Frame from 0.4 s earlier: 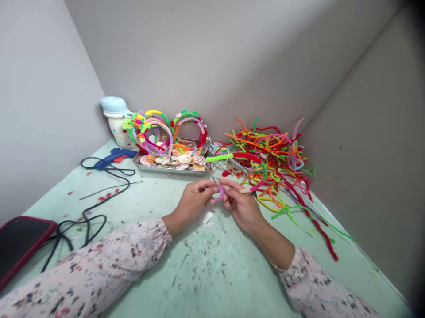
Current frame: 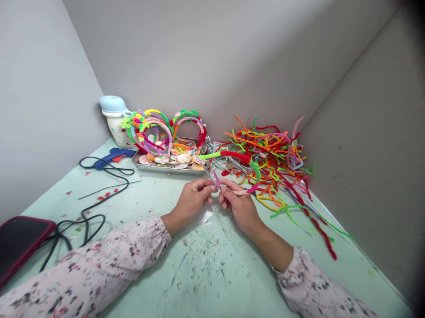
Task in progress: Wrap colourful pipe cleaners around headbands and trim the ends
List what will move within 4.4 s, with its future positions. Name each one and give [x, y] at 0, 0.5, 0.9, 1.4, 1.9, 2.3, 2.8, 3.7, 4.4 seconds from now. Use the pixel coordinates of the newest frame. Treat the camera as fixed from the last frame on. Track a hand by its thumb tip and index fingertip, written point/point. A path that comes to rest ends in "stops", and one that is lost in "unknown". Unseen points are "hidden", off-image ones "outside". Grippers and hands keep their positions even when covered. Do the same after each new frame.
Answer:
headband wrapped in multicoloured pipe cleaners: [244, 159] [236, 158] [231, 163] [229, 167] [227, 171] [224, 173] [221, 176] [212, 188] [201, 202]
light purple pipe cleaner: [217, 180] [217, 176] [216, 176] [217, 175] [218, 177] [218, 178] [217, 169] [217, 171] [212, 176]
left hand: [217, 186]/[218, 189] [216, 187]/[215, 191] [214, 188]/[213, 192] [215, 189]/[213, 193] [216, 188]/[213, 193] [214, 189]/[210, 194] [216, 188]/[214, 193] [215, 190]/[210, 198] [213, 186]/[209, 195]
right hand: [223, 188]/[217, 181] [221, 190]/[221, 185] [221, 192]/[219, 191] [220, 192]/[218, 189] [222, 191]/[220, 189] [222, 194]/[219, 191] [223, 193]/[219, 191] [221, 195]/[219, 192] [220, 197]/[217, 194]

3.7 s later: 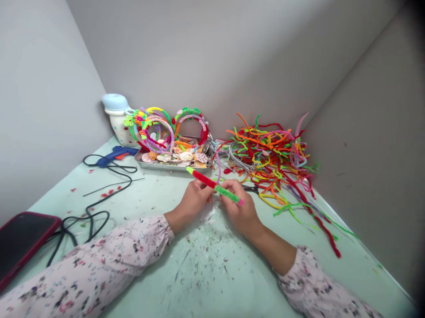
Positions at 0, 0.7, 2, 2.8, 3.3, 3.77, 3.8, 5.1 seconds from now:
headband wrapped in multicoloured pipe cleaners: [214, 185] [203, 199] [246, 162] [234, 185] [236, 185] [238, 186] [241, 185] [238, 157]
light purple pipe cleaner: [219, 169] [214, 174] [217, 183] hidden hidden hidden hidden [210, 207]
left hand: [217, 187]/[212, 195] [215, 183]/[211, 193] [218, 185]/[221, 181] [216, 184]/[218, 184] [216, 183]/[217, 188] [218, 185]/[214, 194] [218, 185]/[213, 195] [216, 190]/[213, 198]

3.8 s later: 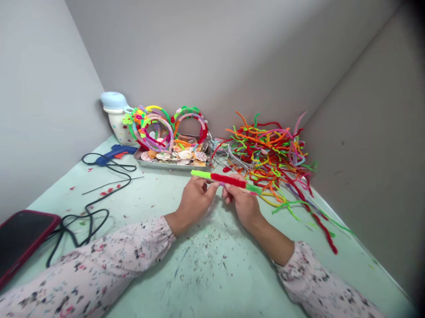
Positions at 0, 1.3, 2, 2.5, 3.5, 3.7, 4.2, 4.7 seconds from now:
headband wrapped in multicoloured pipe cleaners: [240, 184] [237, 155] [229, 167] [223, 175] [249, 154] [250, 154] [251, 153] [248, 151]
light purple pipe cleaner: hidden [209, 205] [210, 200] [211, 194] [219, 187] [223, 188] [227, 184] [226, 177]
left hand: [218, 184]/[213, 194] [216, 188]/[213, 196] [221, 185]/[210, 195] [220, 184]/[210, 196] [222, 187]/[223, 188] [223, 186]/[223, 189] [221, 186]/[221, 188] [220, 184]/[219, 187]
right hand: [227, 184]/[228, 184] [227, 191]/[225, 189] [227, 192]/[225, 190] [227, 192]/[224, 191] [230, 186]/[229, 185] stops

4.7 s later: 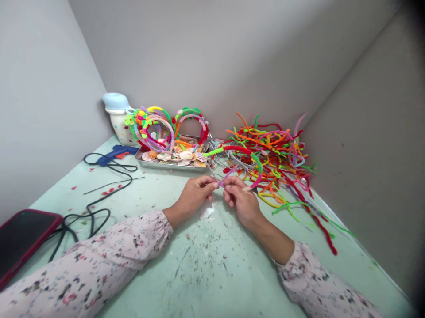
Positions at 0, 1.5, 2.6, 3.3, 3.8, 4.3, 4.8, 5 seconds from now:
headband wrapped in multicoloured pipe cleaners: [248, 152] [234, 160] [227, 175] [219, 181] [221, 182] [212, 192] [221, 183] [237, 167]
left hand: [220, 184]/[219, 188] [218, 185]/[215, 190] [217, 187]/[213, 192] [217, 187]/[212, 193] [218, 184]/[213, 193] [214, 186]/[210, 193] [218, 184]/[213, 191] [219, 186]/[216, 182]
right hand: [227, 187]/[226, 185] [224, 189]/[220, 186] [222, 189]/[220, 188] [221, 192]/[220, 191] [222, 189]/[223, 188] [220, 195]/[219, 192] [222, 190]/[222, 190] [226, 187]/[226, 185]

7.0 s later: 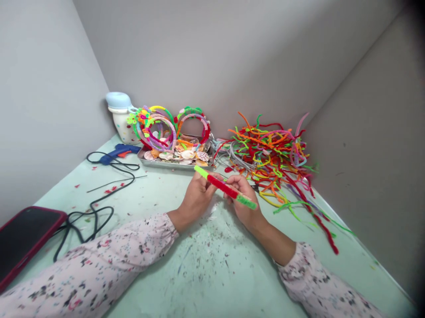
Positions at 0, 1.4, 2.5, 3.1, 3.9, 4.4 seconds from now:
headband wrapped in multicoloured pipe cleaners: [233, 194] [244, 173] [237, 158] [237, 160] [254, 151] [255, 152]
light purple pipe cleaner: hidden [213, 204] [212, 204] [213, 203] [219, 192] [221, 192]
left hand: [220, 182]/[222, 186] [222, 185]/[223, 191] [219, 187]/[213, 194] [222, 184]/[210, 194] [221, 185]/[223, 187] [224, 186]/[224, 188]

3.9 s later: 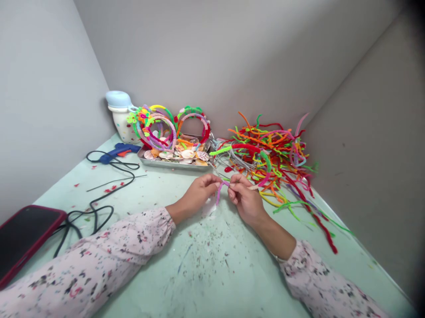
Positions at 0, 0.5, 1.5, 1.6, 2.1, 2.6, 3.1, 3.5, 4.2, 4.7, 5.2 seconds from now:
headband wrapped in multicoloured pipe cleaners: [254, 150] [255, 151] [255, 153] [255, 154] [251, 155] [245, 156] [244, 158] [239, 160] [238, 164] [234, 170] [228, 173]
light purple pipe cleaner: [219, 192] [221, 191] [230, 190] [232, 190] [234, 181] [231, 179] [229, 179] [228, 176] [226, 177] [224, 179] [221, 185]
left hand: [221, 185]/[223, 186] [224, 185]/[224, 187] [224, 186]/[225, 186] [224, 186]/[225, 187] [223, 185]/[222, 188] [221, 185]/[219, 189] stops
right hand: [232, 185]/[232, 183] [231, 185]/[232, 184] [230, 187]/[231, 184] [229, 186]/[231, 185] [227, 187]/[227, 185] stops

